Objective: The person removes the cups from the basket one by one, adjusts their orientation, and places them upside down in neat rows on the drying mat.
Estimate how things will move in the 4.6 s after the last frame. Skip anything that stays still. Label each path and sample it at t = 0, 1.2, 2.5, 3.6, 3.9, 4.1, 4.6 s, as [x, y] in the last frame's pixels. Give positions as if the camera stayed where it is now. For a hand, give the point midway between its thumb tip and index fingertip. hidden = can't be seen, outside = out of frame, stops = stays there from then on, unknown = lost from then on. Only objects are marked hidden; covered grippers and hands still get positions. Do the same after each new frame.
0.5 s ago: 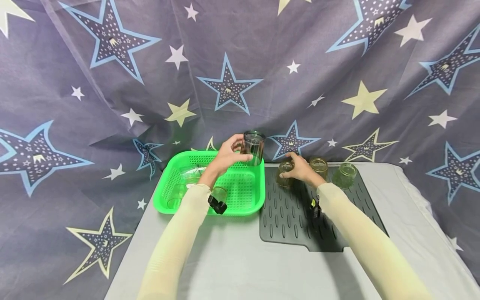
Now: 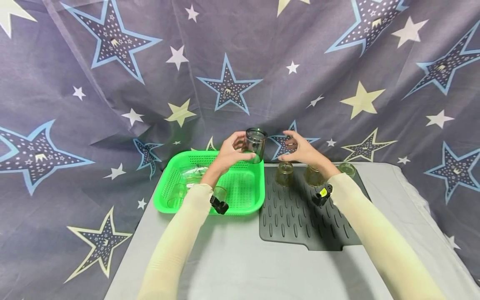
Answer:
dark grey glass cup: [254, 145] [269, 147] [273, 151] [283, 179] [283, 185] [283, 186] [283, 189]
left hand: [246, 145] [258, 151] [241, 156] [215, 179] [216, 187] stops
right hand: [275, 144] [259, 146] [266, 150] [276, 176] [275, 180] [275, 182] [274, 185]

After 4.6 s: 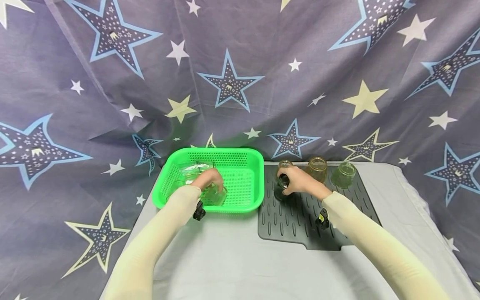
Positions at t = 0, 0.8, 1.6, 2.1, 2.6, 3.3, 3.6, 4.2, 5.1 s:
pink glass cup: [215, 194] [219, 193] [230, 188] [237, 171] [243, 153] [261, 144] [267, 144] [273, 145] [304, 153]
left hand: [216, 188] [216, 192] [222, 185] [229, 170] [235, 154] [253, 146] [259, 146] [263, 148] [215, 159]

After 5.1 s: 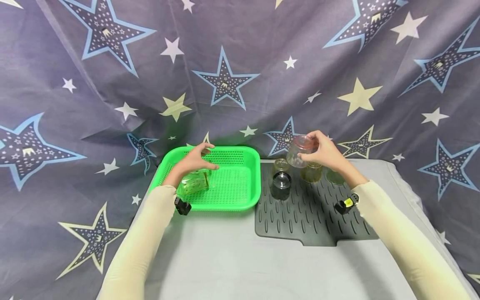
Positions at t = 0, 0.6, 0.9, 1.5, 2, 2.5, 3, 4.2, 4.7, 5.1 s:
pink glass cup: [300, 151] [311, 172] [310, 178] [310, 184] stops
large amber glass cup: [195, 183] [195, 183] [195, 183] [195, 183] [195, 183] [195, 184] [196, 183] [203, 177] [225, 152] [248, 142]
left hand: [211, 157] [198, 170] [198, 173] [194, 175] [190, 178] [191, 179] [191, 183] [198, 171] [218, 149] [237, 141]
right hand: [295, 148] [304, 169] [304, 174] [305, 180] [304, 182] [305, 182] [305, 183] [305, 172] [297, 148] [277, 137]

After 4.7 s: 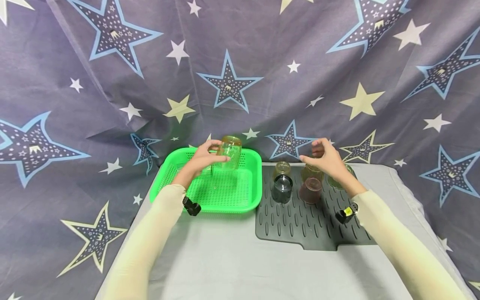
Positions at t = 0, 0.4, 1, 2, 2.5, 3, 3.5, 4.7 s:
large amber glass cup: [229, 153] [251, 144] [270, 144] [280, 145] [303, 143] [329, 149] [342, 166] [338, 184]
left hand: [220, 151] [240, 143] [259, 143] [248, 146] [216, 150] [203, 156] [203, 159] [198, 168]
right hand: [300, 151] [280, 140] [267, 136] [273, 136] [297, 134] [325, 140] [336, 157] [331, 177]

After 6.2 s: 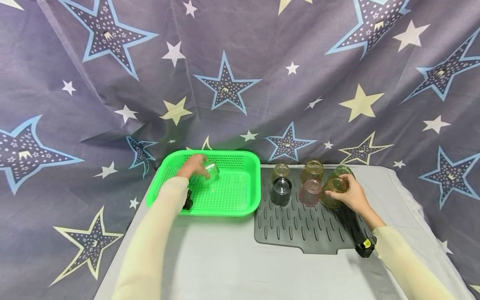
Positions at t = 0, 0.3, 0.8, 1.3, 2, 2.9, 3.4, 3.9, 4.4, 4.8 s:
pale green glass cup: [208, 171] [211, 163] [220, 147] [246, 139] [271, 144] [282, 158] [290, 174] [291, 186] [291, 194] [287, 201]
left hand: [203, 169] [207, 162] [216, 148] [239, 139] [263, 142] [226, 140] [189, 164] [177, 181] [176, 187] [175, 189]
right hand: [327, 183] [326, 183] [327, 166] [296, 136] [268, 138] [278, 152] [286, 168] [287, 180] [286, 189] [282, 196]

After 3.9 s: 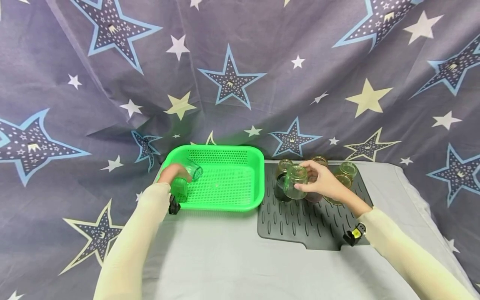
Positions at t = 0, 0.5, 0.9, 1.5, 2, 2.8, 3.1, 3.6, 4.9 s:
pale green glass cup: [295, 182] [295, 190] [291, 198] [288, 209] [286, 212] stops
pale green glass cup: [179, 189] [179, 189] [179, 189] [183, 190] [186, 190] [190, 189] [196, 183] [208, 169] [262, 145]
left hand: [181, 176] [181, 182] [179, 184] [183, 184] [184, 182] [189, 182] [191, 180] [203, 169] [254, 145]
right hand: [291, 176] [290, 185] [286, 192] [281, 203] [280, 206] [278, 209] [279, 210] [279, 210] [268, 149]

